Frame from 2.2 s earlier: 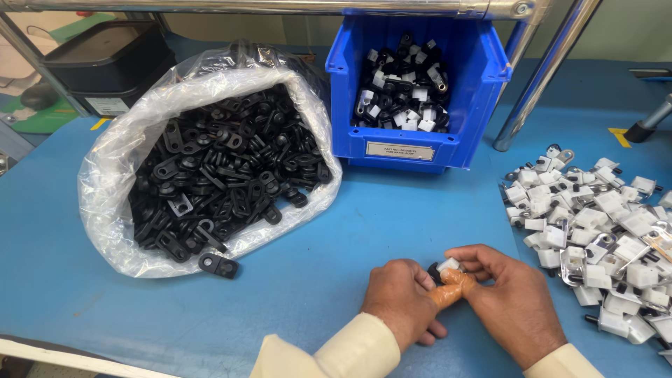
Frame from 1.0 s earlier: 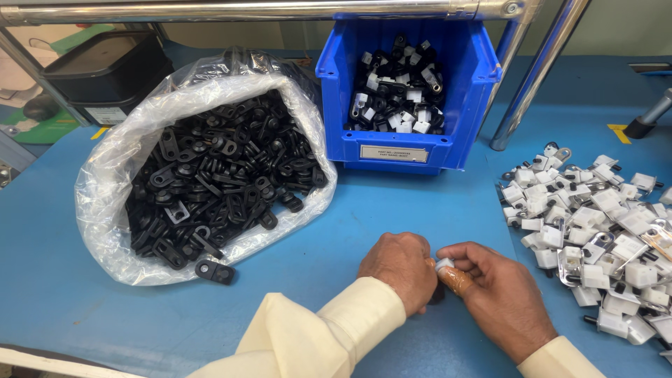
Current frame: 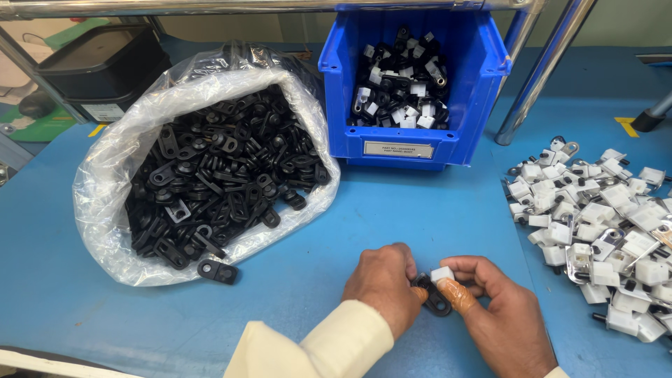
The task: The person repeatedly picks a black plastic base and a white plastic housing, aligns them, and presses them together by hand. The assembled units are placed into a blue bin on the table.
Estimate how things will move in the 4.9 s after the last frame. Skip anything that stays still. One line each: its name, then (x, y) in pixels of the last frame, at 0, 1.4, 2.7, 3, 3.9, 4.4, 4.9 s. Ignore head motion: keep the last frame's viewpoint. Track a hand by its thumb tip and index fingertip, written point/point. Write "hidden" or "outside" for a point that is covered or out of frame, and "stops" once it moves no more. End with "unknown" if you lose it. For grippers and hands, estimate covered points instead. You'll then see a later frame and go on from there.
black plastic base: (434, 297) (422, 300) (430, 300) (422, 302) (416, 281) (424, 285) (419, 276)
white plastic housing with metal plate: (442, 275) (429, 291) (435, 274) (430, 276) (429, 278) (436, 286) (429, 276)
left hand: (424, 294)/(408, 282) (411, 273)/(412, 291) (428, 285)/(418, 300) (423, 285)/(410, 298) (431, 299)/(410, 270) (436, 304)/(429, 286) (433, 287)/(423, 302)
right hand: (441, 282)/(445, 268) (425, 298)/(426, 277) (436, 278)/(431, 266) (430, 278)/(428, 259) (432, 274)/(433, 271) (437, 270)/(438, 277) (438, 274)/(435, 273)

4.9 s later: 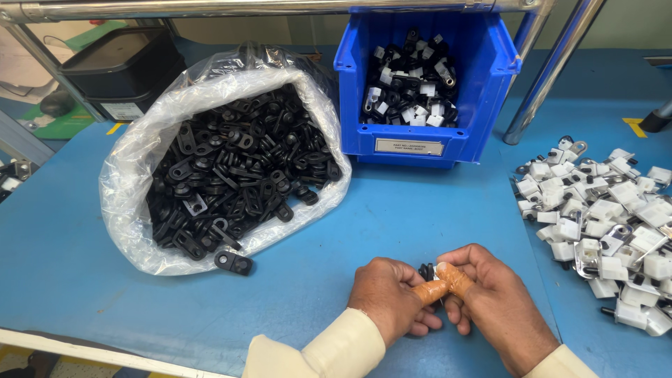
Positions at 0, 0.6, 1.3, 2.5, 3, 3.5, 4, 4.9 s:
black plastic base: (426, 273) (412, 263) (440, 277) (429, 264) (417, 253) (413, 251) (415, 263) (445, 247)
white plastic housing with metal plate: (437, 273) (422, 262) (429, 269) (416, 252) (408, 245) (425, 251) (422, 267) (447, 251)
left hand: (441, 283)/(431, 298) (431, 276)/(423, 277) (433, 285)/(431, 259) (428, 267)/(411, 248) (418, 259)/(401, 244) (431, 272)/(427, 241) (440, 279)/(425, 241) (440, 256)/(449, 263)
right hand: (445, 271)/(443, 270) (439, 250)/(438, 258) (446, 269)/(441, 282) (456, 253)/(436, 274) (440, 256)/(431, 270) (443, 266)/(432, 273) (442, 262)/(443, 269) (458, 253)/(448, 263)

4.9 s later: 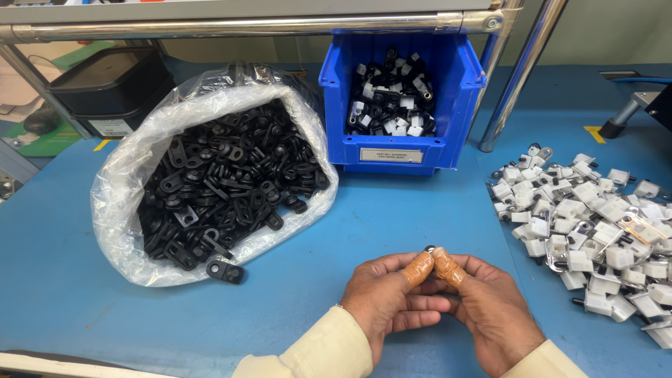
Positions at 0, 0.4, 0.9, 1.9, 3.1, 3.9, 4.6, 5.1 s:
black plastic base: (429, 250) (432, 254) (429, 251) (428, 269) (432, 268) (422, 268) (409, 282) hidden
white plastic housing with metal plate: (432, 253) (434, 257) (430, 254) (434, 268) (425, 273) (421, 261) (414, 273) (428, 104)
left hand: (425, 258)/(434, 264) (427, 265)/(432, 266) (424, 257)/(430, 264) (431, 275)/(423, 274) (436, 279)/(420, 264) (419, 275)/(419, 258) (394, 298)/(388, 276) (263, 264)/(256, 251)
right hand: (442, 255)/(433, 266) (447, 260)/(437, 265) (438, 265)/(431, 267) (458, 254)/(442, 275) (444, 277)/(433, 257) (444, 256)/(432, 257) (419, 255)/(406, 253) (457, 263)/(449, 256)

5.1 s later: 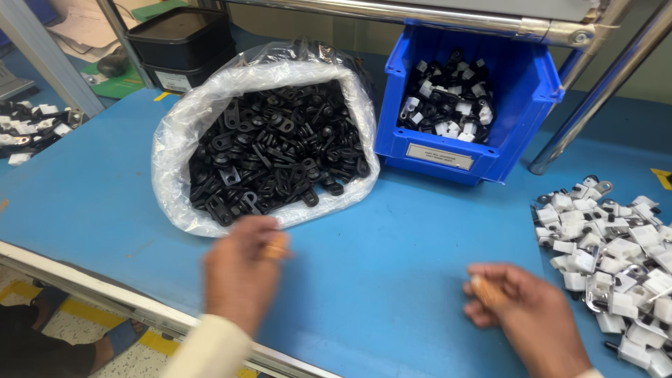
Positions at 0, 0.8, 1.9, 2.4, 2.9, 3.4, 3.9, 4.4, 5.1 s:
black plastic base: (257, 236) (261, 235) (406, 249) (406, 249) (406, 237) (414, 267) (421, 278) (445, 294) (447, 283)
white plastic housing with metal plate: hidden hidden (526, 286) (515, 283) (499, 285) (502, 281) (486, 291) (493, 294) (467, 292)
left hand: (285, 241)/(281, 227) (248, 244)/(265, 211) (394, 280)/(394, 252) (385, 251)/(379, 236) (406, 245)/(404, 230) (417, 259)/(401, 252) (422, 268)/(409, 264) (442, 278)/(426, 274) (447, 291)/(433, 289)
right hand: (478, 283)/(471, 275) (605, 297)/(627, 267) (553, 288)/(551, 266) (519, 291)/(528, 260) (484, 294)/(492, 259) (492, 290)/(504, 265) (480, 302)/(493, 280) (485, 301)/(499, 286) (462, 300)/(475, 283)

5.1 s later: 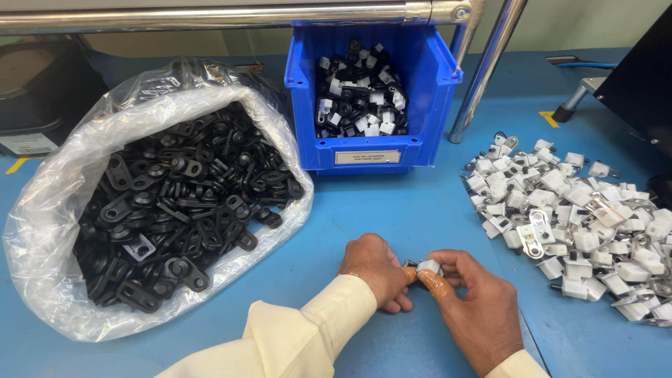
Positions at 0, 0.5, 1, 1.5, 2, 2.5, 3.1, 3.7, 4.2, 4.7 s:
white plastic housing with metal plate: (428, 268) (426, 269) (427, 266) (419, 266) (416, 273) (417, 264) (411, 255) (410, 253) (403, 255) (404, 256)
left hand: (411, 273)/(398, 275) (413, 273)/(398, 275) (397, 270)/(399, 279) (396, 269)/(402, 280) (393, 269)/(400, 279) (403, 273)/(397, 268) (412, 276)/(402, 281) (413, 265)/(401, 277) (400, 264)/(394, 272) (403, 272)/(398, 254)
right hand: (426, 277)/(433, 257) (429, 279)/(431, 259) (427, 274)/(430, 257) (421, 277)/(425, 255) (418, 285)/(415, 260) (414, 274)/(413, 247) (418, 264)/(404, 246) (413, 252)/(401, 245) (407, 257)/(397, 246) (402, 251)/(405, 256)

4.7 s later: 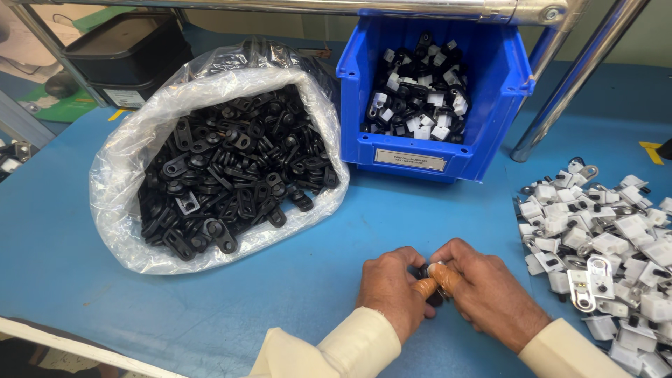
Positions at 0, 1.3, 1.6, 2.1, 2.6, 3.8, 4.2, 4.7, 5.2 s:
black plastic base: (430, 289) (431, 272) (427, 270) (418, 269) (434, 279) (440, 264) (436, 271) (437, 267) (443, 267)
white plastic housing with metal plate: (433, 271) (439, 268) (435, 266) (426, 266) (442, 275) (448, 268) (443, 267) (447, 266) (451, 265)
left hand: (427, 287)/(426, 267) (433, 283)/(435, 294) (440, 288)/(425, 283) (418, 282)/(419, 254) (446, 294)/(440, 263) (457, 284)/(444, 262) (457, 285)/(437, 264) (461, 280)/(437, 264) (467, 280)/(446, 266)
right hand: (432, 266)/(435, 271) (440, 260)/(441, 271) (433, 262)/(441, 270) (454, 256)/(440, 277) (465, 272)/(457, 284) (479, 282)/(463, 280) (476, 281)/(462, 289) (482, 274)/(467, 286) (492, 272)/(474, 284)

